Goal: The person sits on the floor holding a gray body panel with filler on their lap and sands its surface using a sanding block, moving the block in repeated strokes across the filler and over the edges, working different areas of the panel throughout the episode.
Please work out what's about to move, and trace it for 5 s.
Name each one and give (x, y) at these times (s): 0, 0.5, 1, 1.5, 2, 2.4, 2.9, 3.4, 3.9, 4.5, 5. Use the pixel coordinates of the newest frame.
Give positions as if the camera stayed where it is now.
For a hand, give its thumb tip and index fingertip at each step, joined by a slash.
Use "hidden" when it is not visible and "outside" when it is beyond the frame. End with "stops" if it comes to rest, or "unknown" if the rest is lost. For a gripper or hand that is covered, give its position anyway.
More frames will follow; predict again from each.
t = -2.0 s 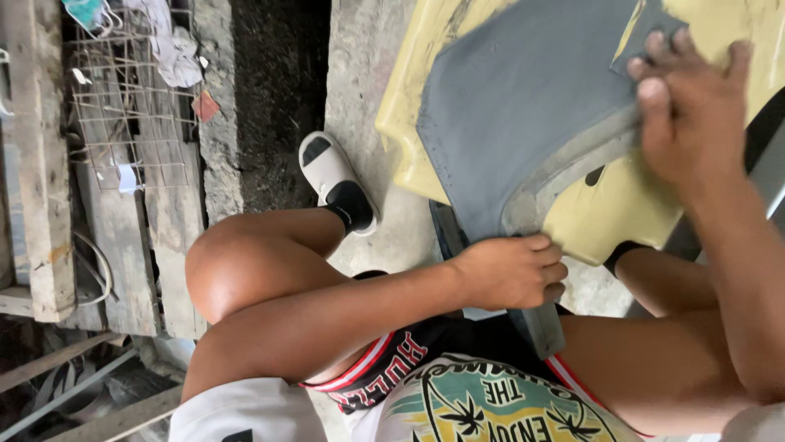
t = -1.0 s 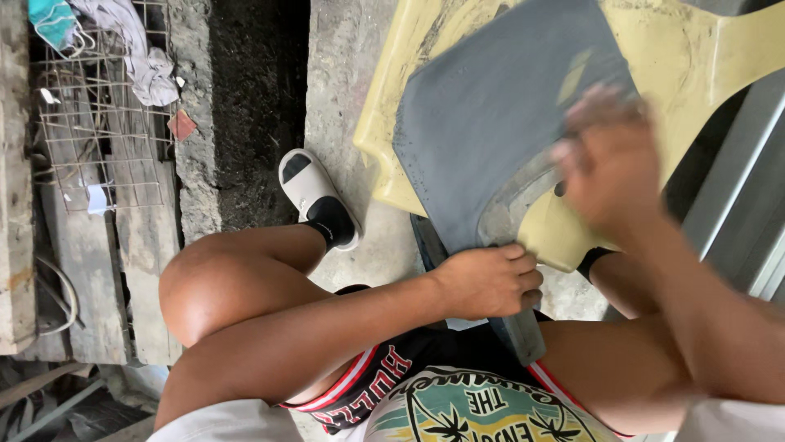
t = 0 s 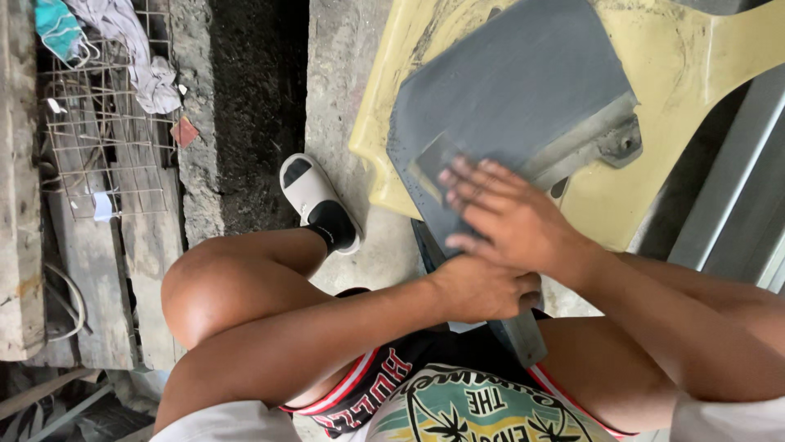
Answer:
gray plastic body panel: (497, 125) (507, 110) (504, 107) (506, 108) (502, 112) (507, 114) (503, 115) (497, 118) (487, 126) (491, 123) (500, 120)
gray and yellow sanding block: (444, 167) (431, 147) (408, 153) (410, 97) (483, 31) (437, 129) (446, 125) (500, 91) (565, 59) (535, 78) (453, 134)
left hand: (510, 303)/(527, 295) (510, 295)/(525, 290) (506, 292)/(514, 285) (488, 293)/(508, 284) (490, 294)/(506, 288) (492, 294)/(508, 286) (504, 295)/(510, 289) (499, 297)/(510, 292) (495, 297)/(506, 291) (495, 296)/(506, 291) (510, 296)/(518, 289)
right hand: (472, 214)/(479, 184) (455, 199)/(438, 154) (433, 217)/(413, 171) (442, 145)/(429, 93) (488, 79)/(486, 30) (466, 190)/(453, 130) (476, 173)/(452, 142) (515, 138)/(502, 118) (552, 127)/(536, 110) (534, 137)/(525, 113) (477, 190)/(471, 187)

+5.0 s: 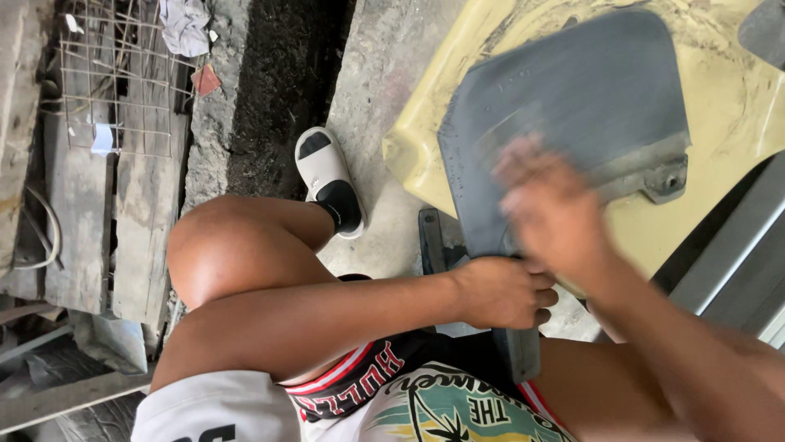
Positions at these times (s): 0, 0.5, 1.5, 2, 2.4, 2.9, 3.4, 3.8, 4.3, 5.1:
gray plastic body panel: (552, 138) (563, 132) (562, 137) (552, 144) (547, 143) (533, 145) (531, 147) (530, 149) (542, 143) (566, 138)
gray and yellow sanding block: (510, 141) (470, 157) (485, 126) (586, 50) (506, 140) (638, 101) (653, 110) (613, 98) (630, 68) (520, 97)
left hand: (524, 317)/(533, 312) (516, 315)/(527, 311) (510, 312)/(524, 308) (517, 321)/(530, 316) (512, 319)/(531, 312) (509, 318)/(524, 312) (508, 322)/(520, 316) (510, 317)/(521, 314) (511, 313)/(526, 310) (516, 315)/(527, 313)
right hand: (522, 203)/(517, 199) (506, 191)/(498, 182) (501, 170)/(484, 144) (574, 103)/(578, 71) (511, 195)/(501, 154) (619, 156)/(610, 137) (601, 178)/(592, 168) (580, 172)/(572, 153) (589, 132)/(585, 111) (547, 135)/(536, 134)

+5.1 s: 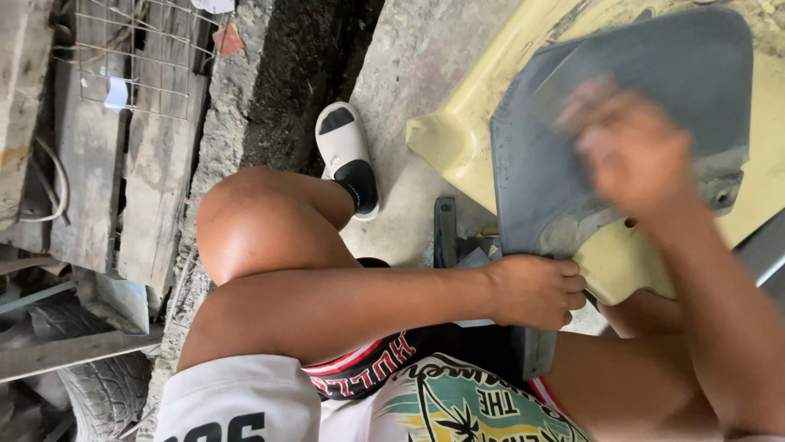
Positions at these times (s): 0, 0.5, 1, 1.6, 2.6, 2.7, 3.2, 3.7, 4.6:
gray and yellow sanding block: (568, 90) (668, 20) (671, 16) (561, 82) (704, 22) (699, 20) (674, 17) (562, 68) (534, 95)
left hand: (529, 311)/(540, 310) (525, 314)/(544, 312) (523, 311)/(539, 309) (523, 312)/(541, 309) (521, 310)/(537, 308) (515, 309)/(534, 309) (518, 309)/(537, 309) (515, 307)/(535, 307) (508, 309)/(530, 308)
right hand: (591, 133)/(578, 131) (632, 79)/(619, 67) (641, 68)/(636, 44) (552, 139)/(553, 103) (718, 65)/(707, 36) (693, 73)/(678, 36) (684, 73)/(668, 35) (567, 125)/(537, 83) (557, 137)/(523, 102)

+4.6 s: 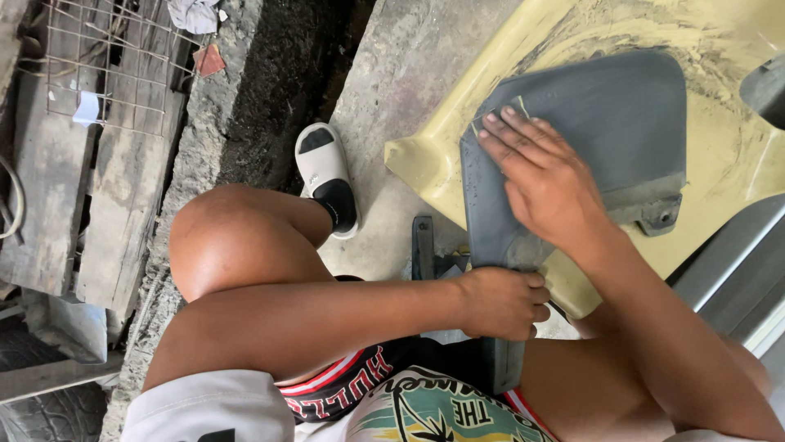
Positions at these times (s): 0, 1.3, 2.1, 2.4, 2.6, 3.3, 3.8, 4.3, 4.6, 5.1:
gray and yellow sanding block: (500, 122) (627, 51) (599, 68) (620, 57) (526, 99) (619, 64) (541, 85) (535, 106) (484, 187) (481, 185)
right hand: (522, 160)/(490, 128) (634, 88)/(623, 47) (615, 102)/(595, 74) (617, 96)/(601, 65) (535, 144)/(507, 115) (625, 102)/(610, 63) (556, 125)/(514, 98) (554, 136)/(516, 118) (516, 213)/(476, 202) (507, 199)/(460, 197)

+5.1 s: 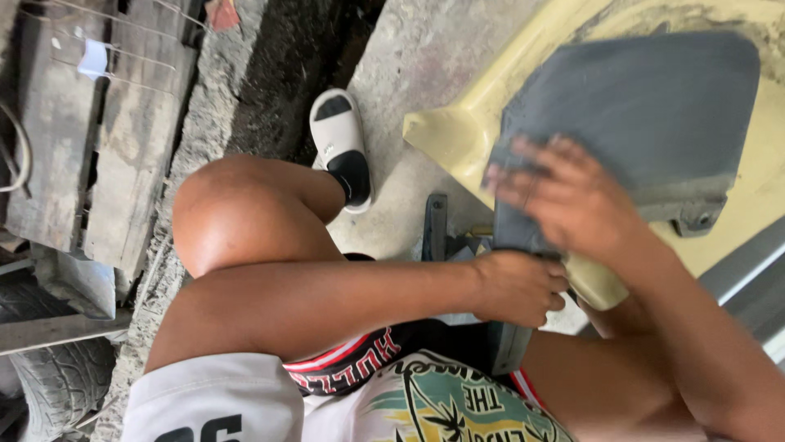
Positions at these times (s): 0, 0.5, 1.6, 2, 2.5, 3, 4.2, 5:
gray plastic body panel: (610, 145) (612, 140) (612, 138) (615, 138) (617, 140) (623, 143) (631, 138) (634, 137)
gray and yellow sanding block: (509, 169) (528, 136) (573, 138) (552, 109) (563, 89) (561, 74) (551, 177) (557, 172)
left hand: (500, 306)/(515, 309) (492, 302)/(509, 306) (495, 294)/(509, 297) (501, 298)/(513, 299) (507, 302)/(520, 304) (512, 308)/(521, 309) (511, 304)/(526, 307) (522, 312)/(522, 311)
right hand: (536, 186)/(485, 181) (551, 161)/(515, 149) (565, 170)/(572, 137) (543, 138)/(535, 104) (549, 132)/(543, 90) (538, 130)/(526, 98) (538, 200)/(522, 176) (539, 187)/(579, 118)

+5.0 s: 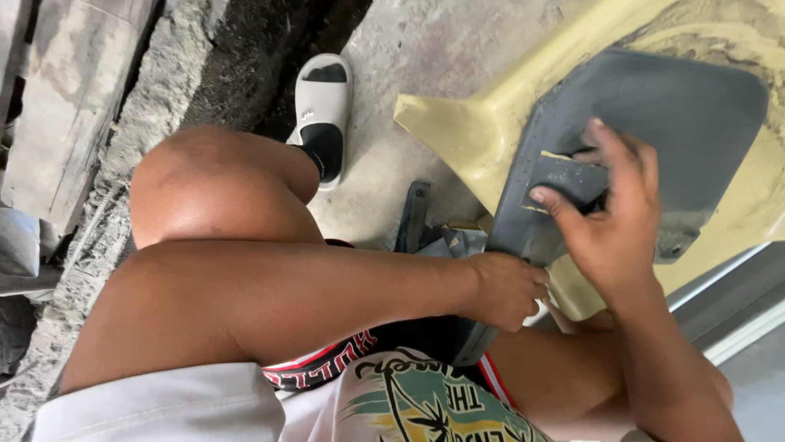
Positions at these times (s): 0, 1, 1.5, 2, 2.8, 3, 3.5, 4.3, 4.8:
gray and yellow sanding block: (564, 184) (544, 172) (531, 197) (533, 181) (721, 59) (642, 72) (647, 58) (619, 63) (555, 120)
right hand: (542, 197)/(596, 134) (519, 184)/(531, 162) (521, 214)/(527, 193) (509, 211)/(532, 172) (683, 103)/(714, 55) (644, 125)/(655, 82) (646, 122)/(633, 76) (624, 125)/(592, 78) (597, 145)/(556, 117)

